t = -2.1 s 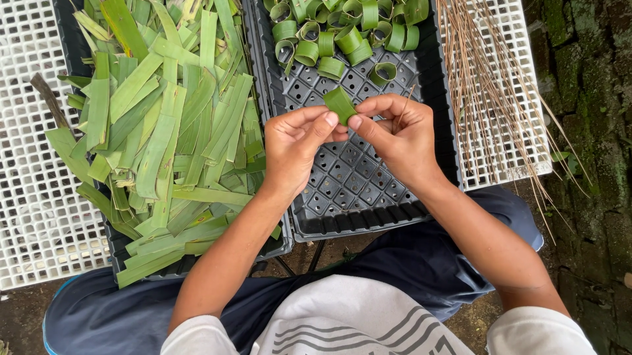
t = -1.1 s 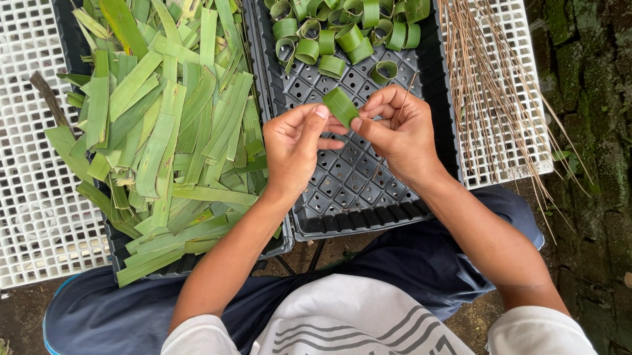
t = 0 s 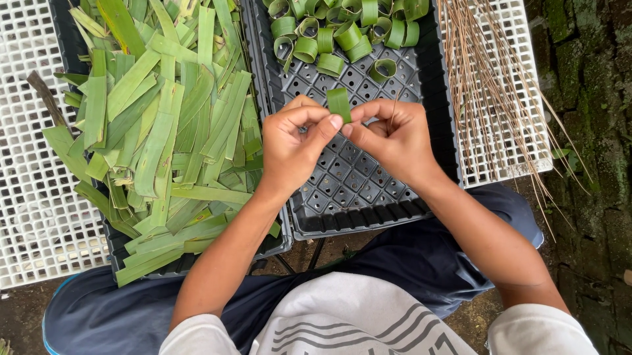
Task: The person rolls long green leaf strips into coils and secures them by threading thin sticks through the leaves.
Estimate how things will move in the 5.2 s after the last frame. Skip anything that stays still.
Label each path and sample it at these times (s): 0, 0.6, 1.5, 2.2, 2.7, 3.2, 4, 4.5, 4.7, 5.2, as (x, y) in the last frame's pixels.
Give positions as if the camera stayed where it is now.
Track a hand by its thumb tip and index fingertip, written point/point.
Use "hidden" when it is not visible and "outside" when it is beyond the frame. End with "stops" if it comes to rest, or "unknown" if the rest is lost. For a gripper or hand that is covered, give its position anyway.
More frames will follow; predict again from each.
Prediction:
coiled green leaf strip: (339, 105) (342, 110) (350, 126) (344, 110) (341, 108) (334, 107) (329, 109) (330, 109) (331, 109) (336, 115)
thin brown stick: (395, 105) hidden hidden hidden hidden (377, 96) (344, 124) (344, 124) (345, 124) (346, 129)
left hand: (338, 116)/(340, 119) (332, 122)/(341, 126) (337, 133)/(344, 136) (343, 125)/(346, 121) (345, 125)/(346, 109) (337, 122)/(343, 111) (336, 129)/(335, 114) (338, 125)/(338, 111) (337, 126)/(337, 112) (337, 128)/(344, 120)
right hand: (345, 131)/(349, 121) (343, 131)/(351, 123) (345, 141)/(355, 100) (347, 125)/(350, 131) (345, 124)/(348, 131) (372, 113)/(362, 96) (353, 128)/(353, 126) (356, 124)/(349, 132) (356, 125)/(351, 134) (358, 131)/(354, 141)

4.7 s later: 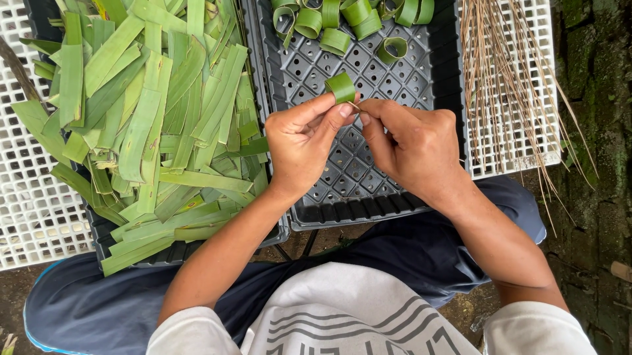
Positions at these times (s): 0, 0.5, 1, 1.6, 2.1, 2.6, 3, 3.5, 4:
coiled green leaf strip: (341, 88) (346, 95) (350, 102) (349, 92) (351, 94) (352, 99) (355, 99) (352, 113) (352, 115)
thin brown stick: (355, 106) (357, 111) (355, 118) (360, 107) (361, 109) (361, 109) (361, 110) (360, 117) (359, 119)
left hand: (347, 107)/(348, 91) (346, 109)/(356, 100) (343, 112)/(360, 108) (343, 109)/(357, 100) (341, 111)/(356, 98) (346, 107)/(350, 103) (347, 107)/(354, 104) (344, 115)/(350, 112) (343, 116)/(349, 112)

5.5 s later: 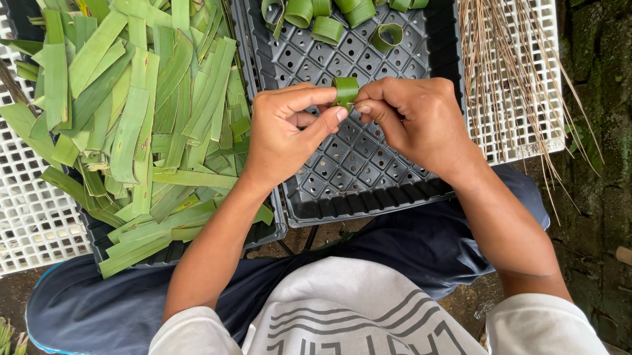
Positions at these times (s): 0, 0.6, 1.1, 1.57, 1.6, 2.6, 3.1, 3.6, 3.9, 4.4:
coiled green leaf strip: (346, 91) (346, 89) (346, 89) (342, 88) (341, 89) (333, 83) (337, 89) (359, 100) (365, 100) (360, 98)
left hand: (341, 109)/(346, 94) (344, 107)/(347, 94) (341, 103)/(345, 97) (339, 100)/(350, 104) (338, 100)/(349, 103) (332, 99)/(333, 102) (336, 102)/(339, 99) (351, 107)/(359, 103) (346, 101)/(356, 99) (339, 100)/(349, 98)
right hand: (358, 98)/(359, 107) (360, 97)/(357, 105) (356, 99)/(361, 102) (353, 92)/(358, 100) (353, 93)/(357, 100) (359, 86)/(360, 89) (359, 92)/(362, 96) (345, 116)/(352, 81) (352, 108)/(355, 78) (358, 107)/(366, 70)

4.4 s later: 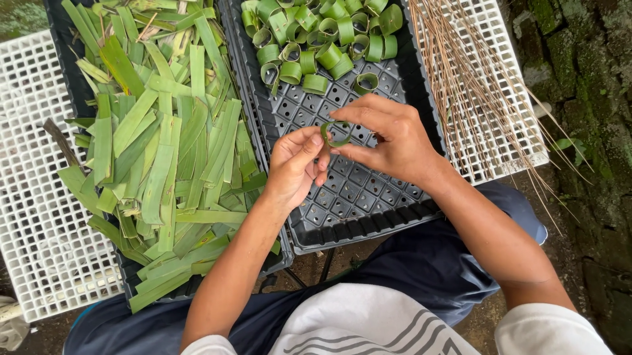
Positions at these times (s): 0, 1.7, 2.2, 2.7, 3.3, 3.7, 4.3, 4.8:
dark green leaf strip: hidden hidden hidden (213, 173) (248, 224) stops
bunch of green leaf strips: (143, 153) (143, 153) (143, 153) (143, 153) (143, 153) (188, 129) (153, 129) (145, 136)
right hand: (332, 140)/(332, 112) (257, 194)/(264, 203) (240, 198)/(245, 205) (212, 150)/(208, 150) (265, 182)/(260, 161) (371, 128)/(364, 115) (368, 129)/(363, 118) (366, 132)/(361, 120)

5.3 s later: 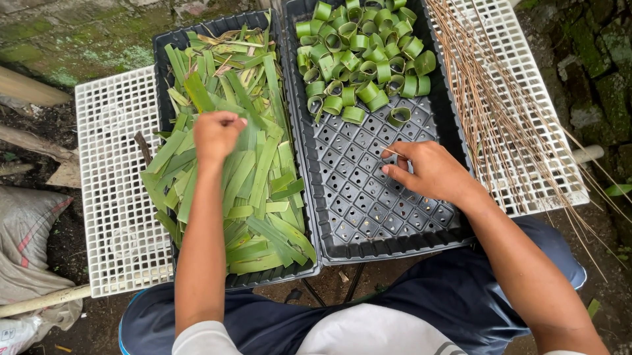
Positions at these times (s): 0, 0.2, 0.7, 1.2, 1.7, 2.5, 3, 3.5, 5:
thin brown stick: (391, 151) hidden hidden hidden hidden hidden hidden hidden (280, 123)
bunch of green leaf strips: (222, 133) (220, 127) (203, 154) (233, 129) (242, 147) (228, 173) (227, 170) (239, 167) (205, 182)
long green leaf strip: hidden hidden hidden hidden hidden hidden hidden (234, 162) (273, 181)
left hand: (245, 123)/(240, 120) (218, 93)/(211, 92) (215, 136)/(209, 120) (260, 133)/(252, 128) (250, 124)/(235, 124) (222, 166)/(213, 156) (282, 169)/(294, 125) (240, 137)/(236, 130) (272, 163)/(263, 144)
right hand: (388, 168)/(384, 158) (394, 167)/(388, 158) (394, 157)/(385, 158) (392, 162)/(384, 164) (387, 162)/(381, 165) (383, 164)/(379, 168) (383, 166)/(378, 168) (383, 165)/(377, 169) (266, 156)/(267, 150)

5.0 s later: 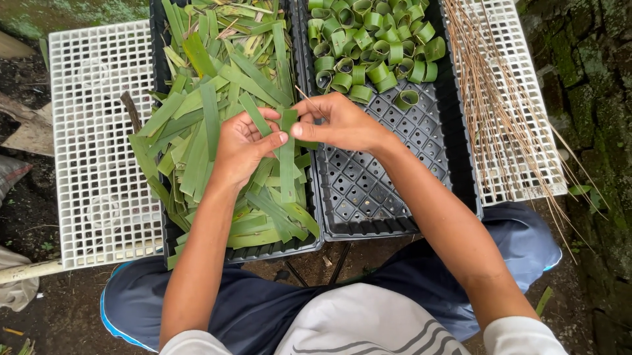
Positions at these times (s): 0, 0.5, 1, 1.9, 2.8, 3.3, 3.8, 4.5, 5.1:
thin brown stick: (303, 95) (386, 94) hidden hidden (401, 135) (406, 125) hidden hidden (405, 195)
long green leaf strip: (287, 156) (361, 159) (370, 141) (353, 129) (370, 135) (373, 140) (373, 141) (374, 147) (379, 151)
left hand: (286, 137)/(278, 117) (331, 138)/(327, 116) (368, 122)/(368, 117) (347, 119)/(347, 109) (361, 124)/(369, 120) (361, 127)/(376, 124) (358, 128)/(371, 131) (364, 131)/(375, 130) (365, 140)/(381, 141)
right hand: (287, 127)/(285, 122) (364, 132)/(368, 134) (383, 157)/(374, 143) (384, 145)/(386, 124) (373, 150)/(375, 155) (373, 153)/(378, 158) (380, 153)/(383, 161) stops

